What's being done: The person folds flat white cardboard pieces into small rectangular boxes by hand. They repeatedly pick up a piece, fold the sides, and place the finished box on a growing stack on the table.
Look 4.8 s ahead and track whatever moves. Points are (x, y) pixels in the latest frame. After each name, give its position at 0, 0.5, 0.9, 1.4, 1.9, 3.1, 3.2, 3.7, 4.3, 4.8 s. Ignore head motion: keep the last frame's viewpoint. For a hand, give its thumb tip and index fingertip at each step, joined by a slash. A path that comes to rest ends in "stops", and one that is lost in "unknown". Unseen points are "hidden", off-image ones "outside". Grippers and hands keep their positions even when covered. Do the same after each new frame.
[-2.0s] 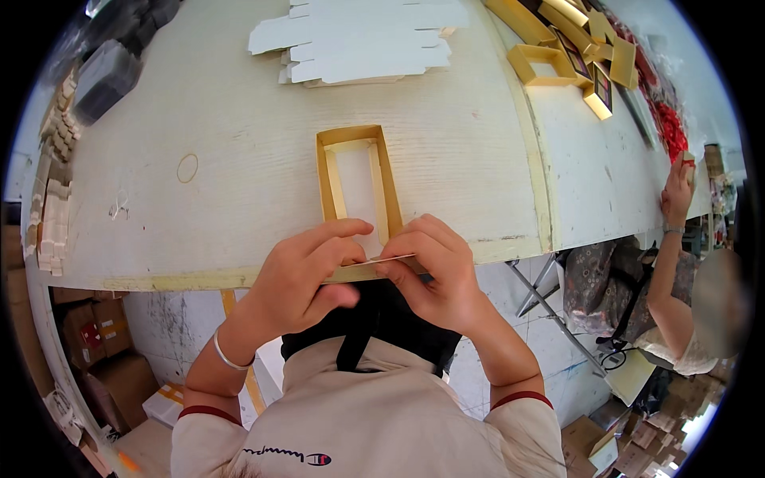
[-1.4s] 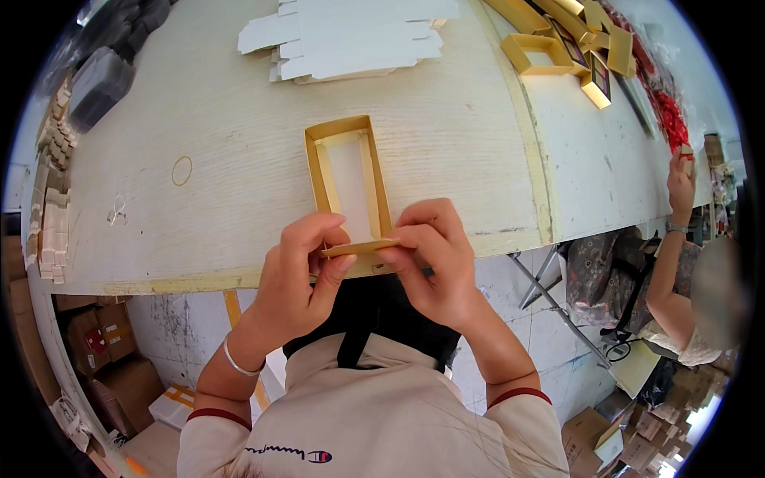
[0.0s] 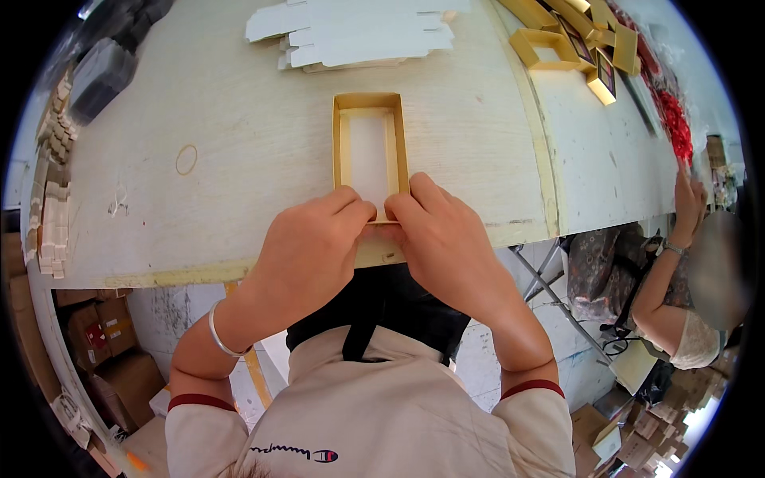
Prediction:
gold cardboard box with white inside: (369, 160) (371, 164) (367, 165) (379, 163) hidden (554, 2) stops
white and gold cardboard box blank: (359, 20) (359, 20) (359, 20) (359, 20) (359, 20) (353, 154) (353, 162) (360, 179) (353, 235) (357, 207)
left hand: (355, 230)/(362, 221) (365, 236)/(366, 223) (363, 234)/(361, 224) (358, 243)/(362, 207) (310, 196)/(308, 180) (355, 193)/(348, 181) (362, 222)/(359, 207) (354, 227)/(348, 223) (320, 200)/(335, 189) (340, 183)/(356, 177)
right hand: (401, 231)/(401, 222) (402, 239)/(394, 194) (406, 238)/(403, 225) (408, 233)/(430, 230) (418, 59)/(422, 10) (399, 225)/(400, 202) (400, 244)/(401, 219) (397, 216)/(402, 216) (417, 292)/(404, 257) (395, 236)/(382, 217)

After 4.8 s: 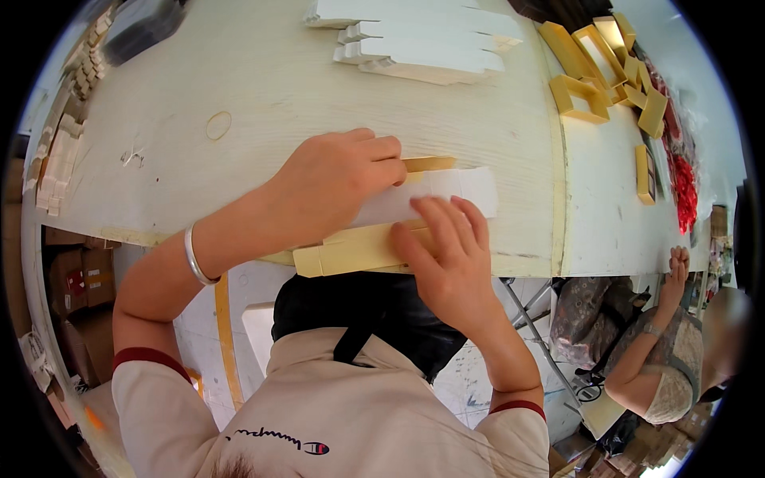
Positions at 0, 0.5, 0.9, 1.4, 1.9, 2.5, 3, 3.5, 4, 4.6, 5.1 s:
white and gold cardboard box blank: (377, 210) (379, 213) (377, 207) (400, 204) (407, 201) (402, 193) (406, 191) (407, 189) stops
left hand: (369, 184)/(387, 181) (371, 192)/(391, 187) (345, 228)/(354, 201) (389, 277)/(387, 211) (361, 260)/(369, 242) (398, 269)/(396, 248) (406, 255)/(406, 249) (409, 254)/(400, 247) (399, 262)/(398, 245) (389, 265)/(396, 239) (383, 258)/(396, 248)
right hand: (411, 246)/(405, 226) (390, 269)/(386, 253) (379, 232)/(381, 226) (411, 273)/(411, 237) (407, 285)/(422, 247) (426, 263)/(434, 254) (432, 265)/(412, 227) (433, 271)/(425, 241) (422, 261)/(426, 247) (413, 260)/(421, 241) (422, 268)/(424, 258)

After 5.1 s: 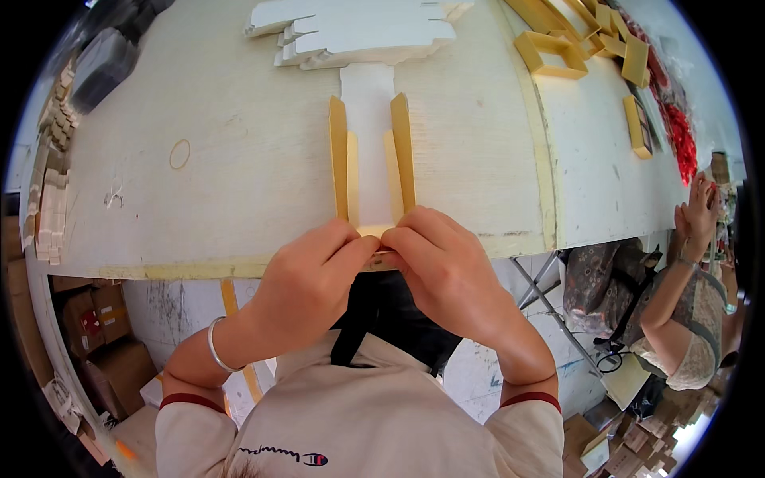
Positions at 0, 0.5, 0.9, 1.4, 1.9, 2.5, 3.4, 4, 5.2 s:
white and gold cardboard box blank: (372, 177) (375, 177) (385, 189) (368, 194) (375, 202) (370, 191) (370, 184) (372, 172) (562, 21)
left hand: (356, 259)/(367, 246) (343, 260)/(355, 252) (360, 288)/(356, 254) (323, 209)/(332, 190) (337, 270)/(341, 256) (371, 260)/(371, 257) (375, 268)/(390, 220) (358, 247)/(361, 240) (290, 181)/(288, 174)
right hand: (399, 262)/(398, 252) (397, 264)/(394, 260) (374, 279)/(370, 260) (413, 257)/(419, 243) (421, 267)/(403, 245) (399, 259)/(394, 245) (391, 257)/(394, 251) (393, 255)/(385, 231) (584, 128)/(583, 87)

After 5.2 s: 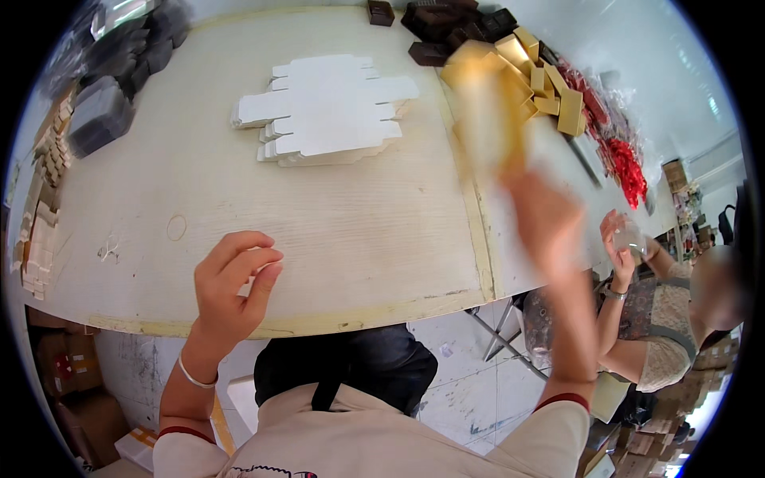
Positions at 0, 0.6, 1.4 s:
white and gold cardboard box blank: (327, 104) (323, 103) (330, 268)
left hand: (275, 260)/(275, 255) (290, 265)/(289, 266) (322, 335)/(328, 315)
right hand: (507, 200)/(503, 168) (365, 147)/(360, 120) (378, 327)/(380, 311)

